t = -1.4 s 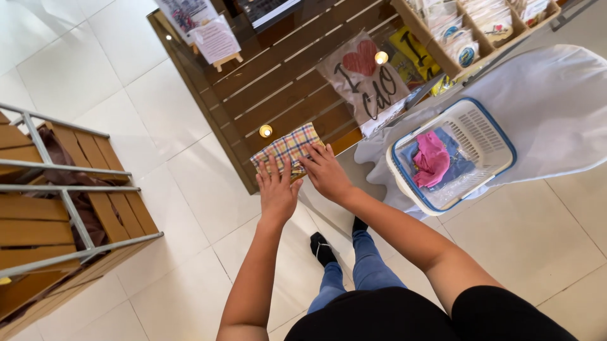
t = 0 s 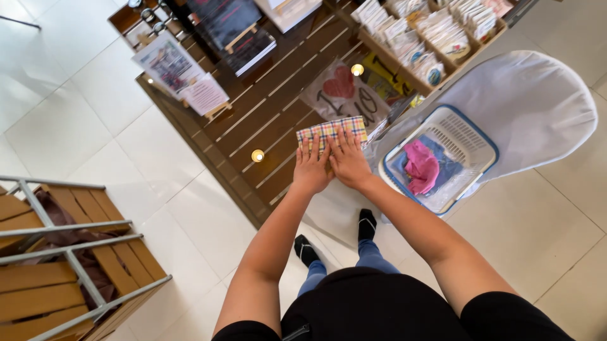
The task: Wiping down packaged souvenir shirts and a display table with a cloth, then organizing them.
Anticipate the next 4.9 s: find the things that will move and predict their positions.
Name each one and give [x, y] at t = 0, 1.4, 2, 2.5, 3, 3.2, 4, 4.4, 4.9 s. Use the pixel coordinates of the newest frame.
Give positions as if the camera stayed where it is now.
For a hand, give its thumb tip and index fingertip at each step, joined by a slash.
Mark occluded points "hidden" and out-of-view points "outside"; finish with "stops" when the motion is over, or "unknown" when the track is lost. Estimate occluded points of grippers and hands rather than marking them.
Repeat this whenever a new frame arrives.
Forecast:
plaid cloth: [332, 134] [246, 138] [271, 148] [267, 174] [243, 144] [250, 142] [267, 101] [281, 91] [317, 128]
left hand: [335, 171]/[327, 144] [264, 171]/[239, 144] [285, 190]/[265, 156] [269, 221]/[257, 187] [246, 185]/[233, 154] [247, 172]/[242, 153] [263, 117]/[260, 99] [276, 106]/[274, 89] [307, 146]/[310, 128]
right hand: [330, 158]/[329, 137] [249, 157]/[240, 138] [272, 173]/[268, 151] [261, 198]/[258, 176] [236, 167]/[237, 147] [244, 165]/[246, 146] [262, 122]/[262, 105] [277, 112]/[277, 95] [308, 153]/[311, 134]

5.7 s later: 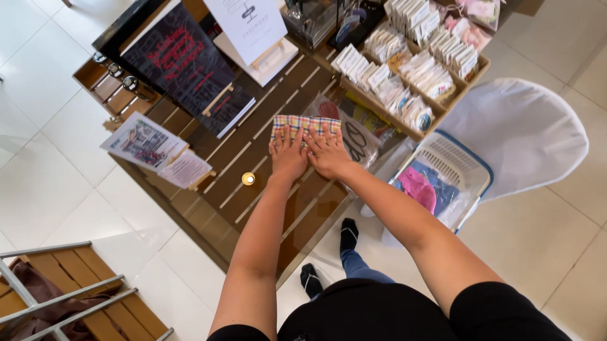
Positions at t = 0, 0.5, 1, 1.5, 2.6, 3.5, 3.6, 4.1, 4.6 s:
plaid cloth: [306, 129] [311, 79] [332, 93] [362, 123] stops
pink cloth: [417, 189] [417, 189] [417, 189] [417, 189] [417, 189] [417, 189] [417, 189] [423, 186] [431, 191]
left hand: [305, 148]/[301, 129] [309, 84]/[309, 69] [335, 106]/[337, 87] [350, 159]/[352, 140] [481, 260]/[480, 246] [468, 225]/[452, 210] [465, 222]/[449, 207] [452, 210]/[438, 194] [454, 208]/[447, 204]
right hand: [309, 154]/[306, 136] [310, 101]/[310, 81] [326, 128]/[337, 107] [364, 166]/[370, 145] [485, 259]/[480, 248] [472, 223]/[469, 223] [468, 216]/[467, 219] [448, 200]/[457, 208] [453, 193]/[459, 199]

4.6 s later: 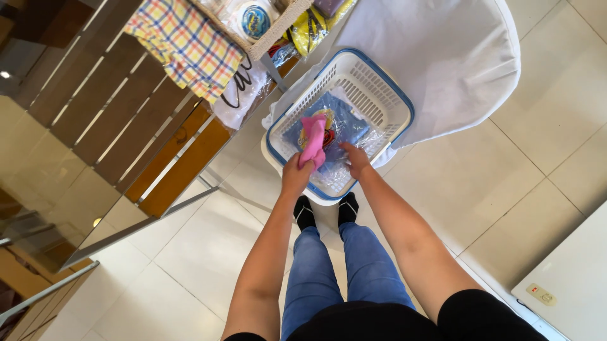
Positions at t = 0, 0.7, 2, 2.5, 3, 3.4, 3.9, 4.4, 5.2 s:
pink cloth: [314, 139] [306, 158] [301, 167] [234, 181] [195, 190] [108, 203] [80, 173] [152, 169] [136, 146]
blue souvenir shirt in plastic: [329, 131] [334, 160] [333, 198] [284, 209] [234, 221] [177, 195] [140, 149] [128, 159] [137, 155]
left hand: [314, 164]/[311, 159] [326, 205]/[299, 185] [340, 247]/[303, 221] [226, 264]/[214, 243] [153, 271]/[145, 250] [10, 328]/outside [5, 250]/outside [103, 210]/[97, 189] [78, 195]/[81, 170]
right hand: [336, 141]/[356, 145] [346, 190]/[344, 188] [351, 255]/[339, 247] [304, 255]/[297, 252] [230, 273]/[225, 273] [162, 246]/[159, 251] [119, 181]/[116, 185] [120, 223]/[140, 210] [142, 215]/[109, 202]

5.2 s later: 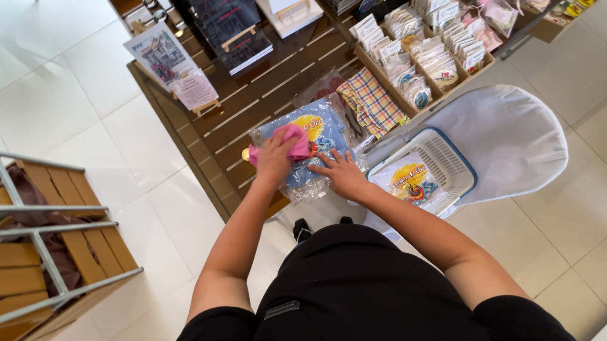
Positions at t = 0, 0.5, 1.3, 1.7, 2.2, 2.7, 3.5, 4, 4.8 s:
pink cloth: [287, 142] [314, 115] [306, 167] [278, 183] [249, 167] [228, 147] [312, 164] [303, 151] [275, 122]
blue souvenir shirt in plastic: [305, 145] [307, 147] [305, 145] [307, 144] [304, 131] [296, 142] [298, 142] [295, 144] [304, 153]
left hand: [285, 156]/[297, 139] [322, 126]/[328, 107] [308, 174]/[317, 158] [273, 195]/[287, 177] [236, 179]/[237, 162] [215, 161]/[208, 144] [317, 173]/[324, 157] [320, 162]/[319, 145] [277, 133]/[278, 113]
right hand: [331, 181]/[310, 165] [332, 175]/[312, 167] [335, 183]/[323, 164] [328, 186]/[309, 163] [309, 157]/[295, 140] [325, 138]/[320, 138] [329, 157]/[321, 139] [323, 163]/[319, 147] [324, 162]/[319, 149]

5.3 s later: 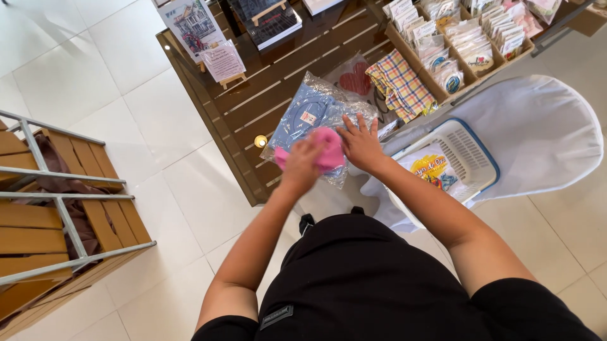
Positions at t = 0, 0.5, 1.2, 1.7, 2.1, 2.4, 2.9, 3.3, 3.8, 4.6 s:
pink cloth: [318, 150] [278, 140] [292, 102] [265, 103] [265, 103] [265, 103] [265, 103] [265, 103] [265, 103] [286, 91]
blue souvenir shirt in plastic: [318, 124] [327, 130] [350, 132] [419, 142] [401, 185] [367, 181] [320, 140] [306, 136] [308, 128] [322, 127]
left hand: [321, 161]/[330, 144] [270, 152]/[275, 133] [280, 115]/[283, 97] [391, 175]/[391, 186] [393, 201]/[385, 201] [360, 196]/[351, 191] [309, 149]/[305, 152] [292, 144]/[278, 139] [311, 147]/[302, 135] [302, 101]/[282, 82]
right hand: [343, 143]/[338, 130] [345, 172]/[320, 150] [375, 149]/[373, 139] [478, 143]/[463, 139] [447, 181]/[436, 182] [404, 175]/[401, 178] [351, 142]/[352, 144] [338, 144]/[336, 145] [325, 138]/[333, 133] [353, 194]/[347, 190]

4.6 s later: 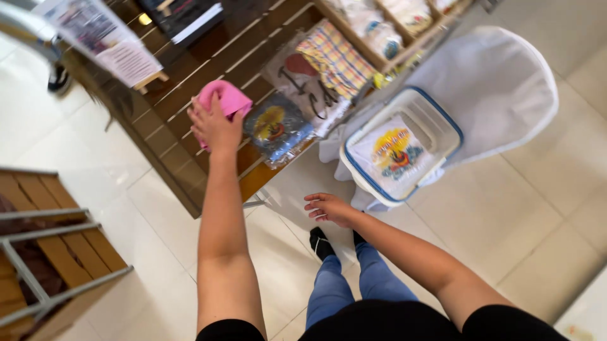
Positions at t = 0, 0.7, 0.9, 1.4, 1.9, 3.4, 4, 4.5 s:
pink cloth: [223, 104] [447, 191] [479, 190] [501, 158] [465, 145] [540, 116] [606, 187] [447, 124]
white souvenir shirt in plastic: [395, 152] [395, 152] [395, 152] [395, 152] [395, 152] [455, 156] [479, 141] [498, 144]
left hand: [240, 113]/[215, 96] [425, 195]/[433, 185] [453, 199]/[465, 190] [485, 157]/[503, 133] [462, 144]/[447, 145] [512, 146]/[525, 132] [554, 199]/[589, 180] [463, 124]/[445, 110]
right hand: [311, 203]/[306, 198] [445, 192]/[431, 189] [478, 183]/[456, 183] [483, 178]/[485, 165] [456, 150]/[451, 148] [489, 160]/[479, 155] [519, 157]/[505, 160] [553, 148]/[526, 147]

